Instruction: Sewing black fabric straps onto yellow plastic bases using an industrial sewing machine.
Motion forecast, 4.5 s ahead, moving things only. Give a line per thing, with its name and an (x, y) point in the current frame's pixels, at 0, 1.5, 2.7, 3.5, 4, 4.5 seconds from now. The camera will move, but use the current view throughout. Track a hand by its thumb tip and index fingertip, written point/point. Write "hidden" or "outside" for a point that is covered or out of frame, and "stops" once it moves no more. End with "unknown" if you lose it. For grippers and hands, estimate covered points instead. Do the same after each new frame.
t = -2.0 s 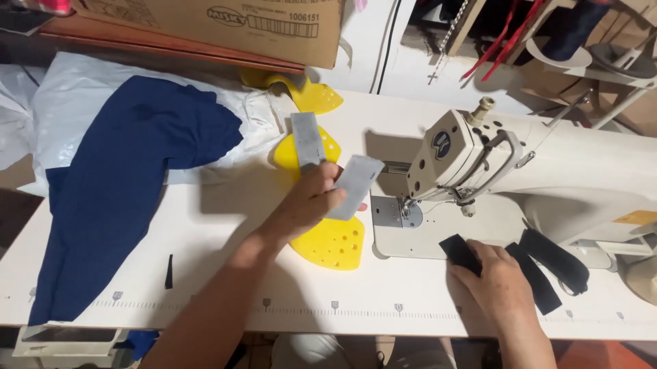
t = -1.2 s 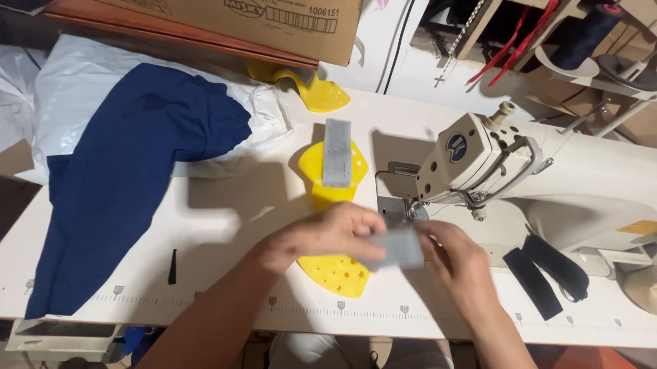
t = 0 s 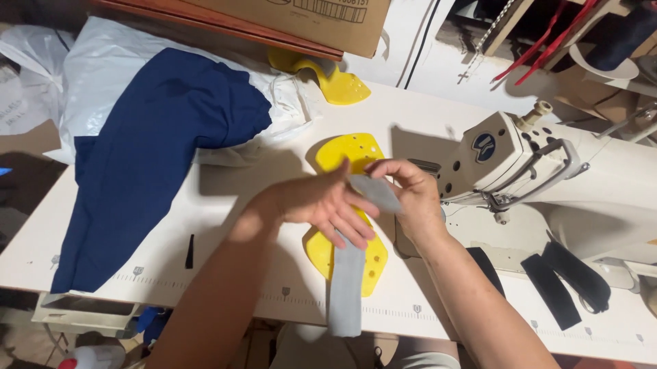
black fabric strap: (486, 270) (471, 288) (373, 203) (372, 194) (365, 180) (366, 195)
left hand: (350, 154)/(379, 218) (368, 201)/(376, 192) (371, 215)/(382, 184) (385, 203)/(383, 183) (374, 198)/(365, 173) (368, 158)/(381, 165)
right hand: (371, 178)/(372, 172) (467, 285)/(473, 260) (375, 197)/(382, 210) (369, 191)/(386, 203) (396, 196)/(385, 214) (377, 220)/(376, 223)

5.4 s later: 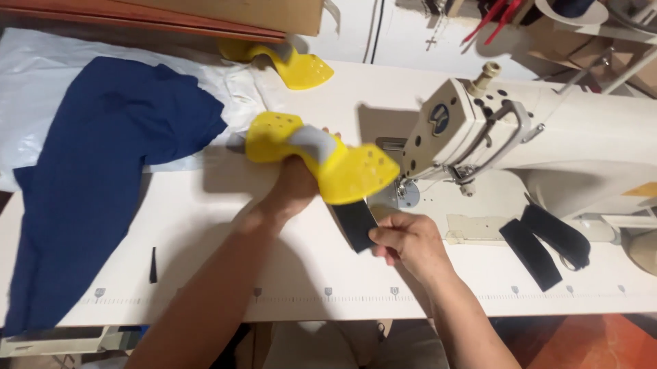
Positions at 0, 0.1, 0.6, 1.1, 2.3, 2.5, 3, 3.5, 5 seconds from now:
yellow plastic base with gray strap: (320, 156) (332, 169) (326, 184) (337, 184) (352, 152) (357, 153) (358, 155) (351, 157) (369, 240)
black fabric strap: (354, 220) (375, 238) (396, 260) (387, 277) (406, 233) (408, 233) (398, 239) (465, 230) (468, 235)
left hand: (353, 185)/(350, 162) (357, 204)/(352, 182) (373, 268)/(408, 224) (380, 248)/(400, 244) (372, 211)/(379, 212) (377, 210)/(385, 206) (353, 195)/(354, 199) (350, 197)/(356, 200) (360, 249)/(378, 215)
right hand: (373, 233)/(370, 239) (392, 245)/(390, 249) (399, 256)/(395, 257) (395, 274)/(410, 282) (414, 238)/(413, 256) (416, 237)/(413, 254) (403, 256)/(414, 277) (471, 251)/(485, 237) (385, 275)/(397, 226)

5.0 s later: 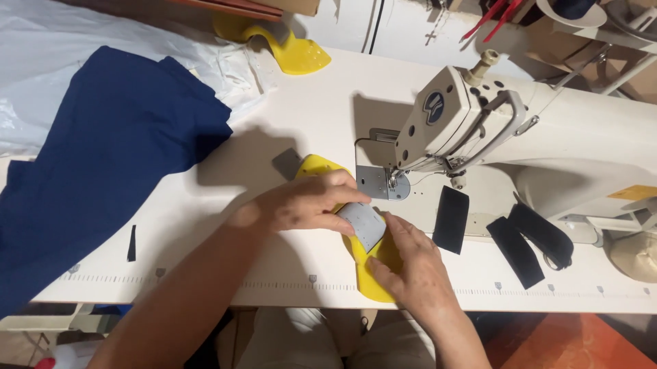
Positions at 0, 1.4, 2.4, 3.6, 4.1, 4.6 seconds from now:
yellow plastic base with gray strap: (356, 225) (373, 252) (385, 222) (318, 164) (318, 153) (316, 159)
black fabric strap: (451, 219) (451, 219) (451, 219) (451, 219) (438, 262) (417, 269)
left hand: (347, 234)/(367, 201) (342, 257)/(359, 219) (345, 226)/(377, 164) (278, 123)/(290, 102) (279, 148)/(297, 125) (315, 194)/(336, 182)
right hand: (371, 261)/(385, 214) (359, 237)/(381, 262) (419, 268)/(411, 251) (411, 289)/(433, 300) (429, 327)/(445, 278) (434, 290)/(442, 276)

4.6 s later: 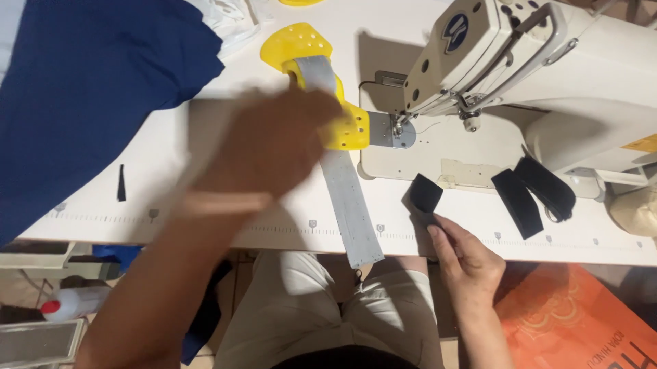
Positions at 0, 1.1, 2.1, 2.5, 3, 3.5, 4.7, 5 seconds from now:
black fabric strap: (425, 200) (424, 213) (356, 225) (359, 233) (363, 232) (361, 232) (372, 238) (381, 235)
left hand: (316, 128)/(339, 116) (330, 153)/(329, 168) (359, 268)/(347, 242) (355, 265)/(342, 246) (352, 260)/(342, 230) (357, 277)/(348, 233) (375, 274)/(370, 217) (385, 272)/(363, 225)
right hand: (434, 234)/(444, 219) (445, 214)/(449, 212) (380, 261)/(368, 250) (368, 267)/(365, 255) (371, 267)/(368, 255) (372, 267)/(367, 255) (381, 264)/(373, 266) (383, 271)/(375, 261)

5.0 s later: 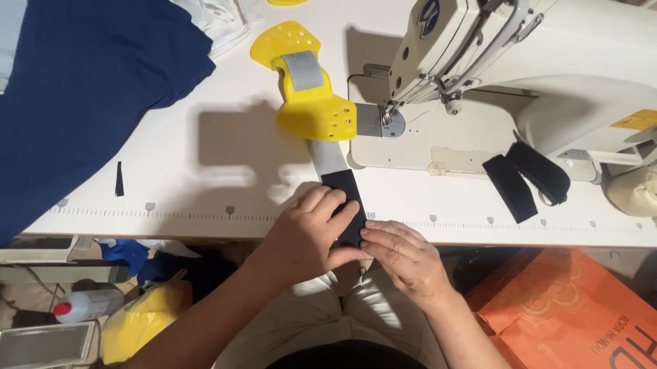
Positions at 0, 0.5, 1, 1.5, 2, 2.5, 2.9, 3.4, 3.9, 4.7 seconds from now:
yellow plastic base with gray strap: (307, 87) (305, 86) (317, 73) (341, 53) (359, 35) (360, 36) (362, 36) (363, 32) (365, 29) (370, 26)
black fabric strap: (346, 207) (345, 213) (354, 194) (378, 165) (370, 147) (373, 144) (372, 149) (373, 147) (377, 143) (378, 143)
left hand: (373, 257)/(350, 212) (319, 168)/(354, 181) (323, 148)/(359, 153) (367, 122)/(369, 136) (351, 103)/(370, 116) (349, 106)/(362, 111) (349, 112)/(374, 125) (358, 142)/(374, 125) (364, 137)/(382, 118) (364, 135)/(381, 114)
right hand: (370, 256)/(363, 246) (367, 253)/(361, 247) (378, 226)/(369, 224) (404, 189)/(392, 189) (382, 172)/(380, 167) (381, 176)/(379, 171) (385, 174)/(382, 170) (387, 174)/(383, 168) (389, 169)/(385, 163) (392, 169)/(387, 165)

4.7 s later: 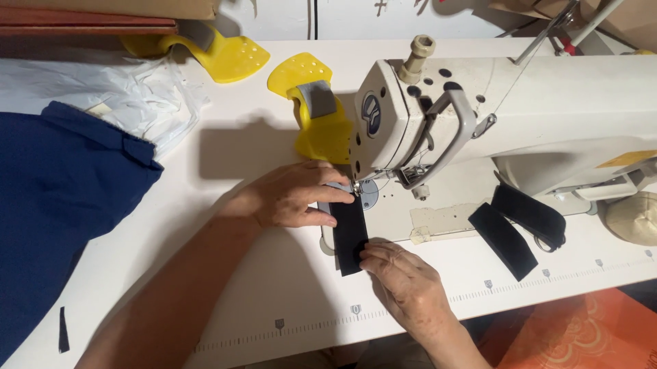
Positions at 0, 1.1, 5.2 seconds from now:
black fabric strap: (350, 235) (350, 232) (342, 221)
left hand: (335, 223)/(349, 200) (331, 204)/(346, 195) (360, 264)/(349, 255)

